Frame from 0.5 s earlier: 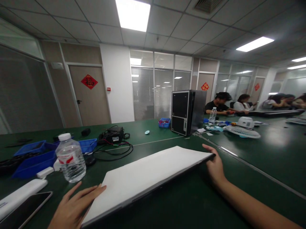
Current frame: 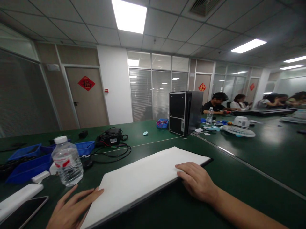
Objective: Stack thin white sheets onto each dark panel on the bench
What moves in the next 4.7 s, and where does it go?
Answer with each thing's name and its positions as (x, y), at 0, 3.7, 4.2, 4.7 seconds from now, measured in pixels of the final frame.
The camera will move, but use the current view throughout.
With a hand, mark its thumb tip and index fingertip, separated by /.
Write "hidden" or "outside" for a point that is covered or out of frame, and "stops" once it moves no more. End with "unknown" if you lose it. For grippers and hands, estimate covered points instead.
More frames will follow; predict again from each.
dark glossy display panel: (153, 193) (227, 142) (193, 152) (195, 165)
opaque white sheet: (146, 177) (239, 171) (238, 168) (236, 163)
left hand: (91, 208)/(100, 191) (86, 193)/(92, 192) (85, 193)/(92, 192) unknown
right hand: (184, 178)/(177, 174) (250, 138)/(237, 123) (215, 145)/(200, 138) unknown

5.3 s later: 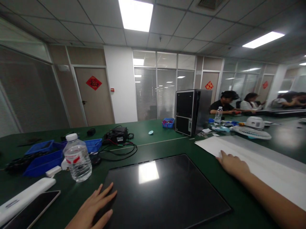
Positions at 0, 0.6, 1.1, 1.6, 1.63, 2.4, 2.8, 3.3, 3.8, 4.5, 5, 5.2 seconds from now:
translucent white film sheet: (258, 167) (190, 181) (162, 192) (158, 195) (158, 195) (158, 195) hidden hidden hidden hidden hidden hidden
translucent white film sheet: hidden (268, 171) (268, 171) (268, 175) (268, 175) (228, 169) (162, 189) (162, 188) (159, 193) stops
left hand: (107, 210)/(113, 193) (106, 204)/(112, 188) (111, 206)/(114, 193) (102, 206)/(111, 189) (103, 205)/(111, 189) (109, 202)/(109, 189) (108, 201)/(109, 188) stops
right hand: (219, 157)/(223, 154) (178, 207)/(175, 201) (181, 201)/(171, 191) (225, 156)/(230, 154) (225, 156)/(231, 157) (196, 166)/(196, 167) outside/(173, 216) outside/(175, 224) outside/(165, 226) outside/(164, 222) outside/(162, 224) outside/(162, 225)

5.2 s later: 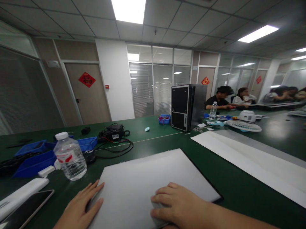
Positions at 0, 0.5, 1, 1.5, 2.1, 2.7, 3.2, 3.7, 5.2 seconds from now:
opaque white sheet: (249, 160) (249, 160) (256, 164) (238, 167) (155, 189) (148, 189) (148, 187) (146, 190) (146, 190)
translucent white film sheet: (263, 146) (263, 146) (263, 146) (263, 146) (263, 146) (263, 146) (263, 146) (236, 158) (170, 146)
right hand: outside/(152, 217) (168, 218)/(156, 199) (210, 150)/(216, 151) (195, 154)/(196, 158) (164, 199)/(162, 192) (168, 191)/(167, 188) (170, 184)/(165, 177) (207, 152)/(209, 150) (199, 148)/(193, 141)

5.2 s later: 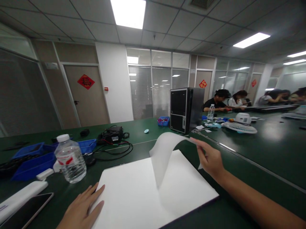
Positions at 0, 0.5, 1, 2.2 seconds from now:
translucent white film sheet: (170, 146) (154, 179) (150, 185) (149, 188)
right hand: (197, 149)/(192, 142) (178, 187)/(172, 187) (179, 207)/(181, 206) (177, 228)/(161, 209)

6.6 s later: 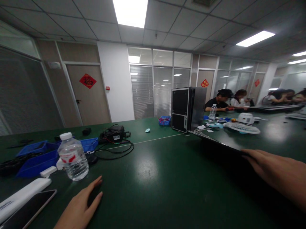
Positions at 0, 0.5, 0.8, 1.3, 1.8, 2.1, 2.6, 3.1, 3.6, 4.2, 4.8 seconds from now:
dark glossy display panel: (229, 154) (210, 173) (185, 177) (150, 182) stops
translucent white film sheet: hidden (249, 166) (249, 166) (249, 166) (246, 158) (251, 163) (186, 170) (161, 177) (150, 180) (149, 184) (151, 186)
left hand: (100, 191)/(100, 178) (99, 192)/(99, 179) (97, 188)/(100, 179) (102, 196)/(106, 184) (102, 197)/(102, 183) (96, 196)/(103, 184) (90, 194)/(96, 183) (98, 193)/(98, 182) (98, 196)/(97, 184) (90, 199)/(101, 184) (97, 197)/(102, 183)
right hand: (246, 166)/(243, 156) (244, 210)/(228, 191) unknown

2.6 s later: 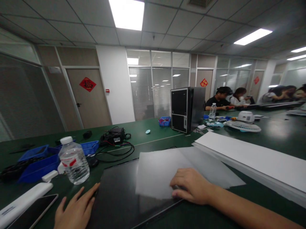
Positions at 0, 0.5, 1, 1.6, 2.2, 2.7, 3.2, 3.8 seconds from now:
opaque white sheet: (253, 159) (253, 159) (253, 159) (253, 159) (253, 159) (250, 163) (188, 165) (172, 178)
translucent white film sheet: (184, 170) (161, 178) (150, 181) (149, 185) (152, 187) stops
left hand: (91, 197)/(97, 186) (99, 196)/(99, 185) (99, 198)/(98, 187) (91, 202)/(101, 186) (98, 200)/(103, 186) stops
right hand: (172, 193)/(171, 189) (189, 162)/(188, 163) (177, 178)/(173, 172) (187, 160)/(185, 157) (210, 152)/(214, 145) (208, 151)/(208, 152) (179, 179)/(177, 178) (194, 158)/(193, 159)

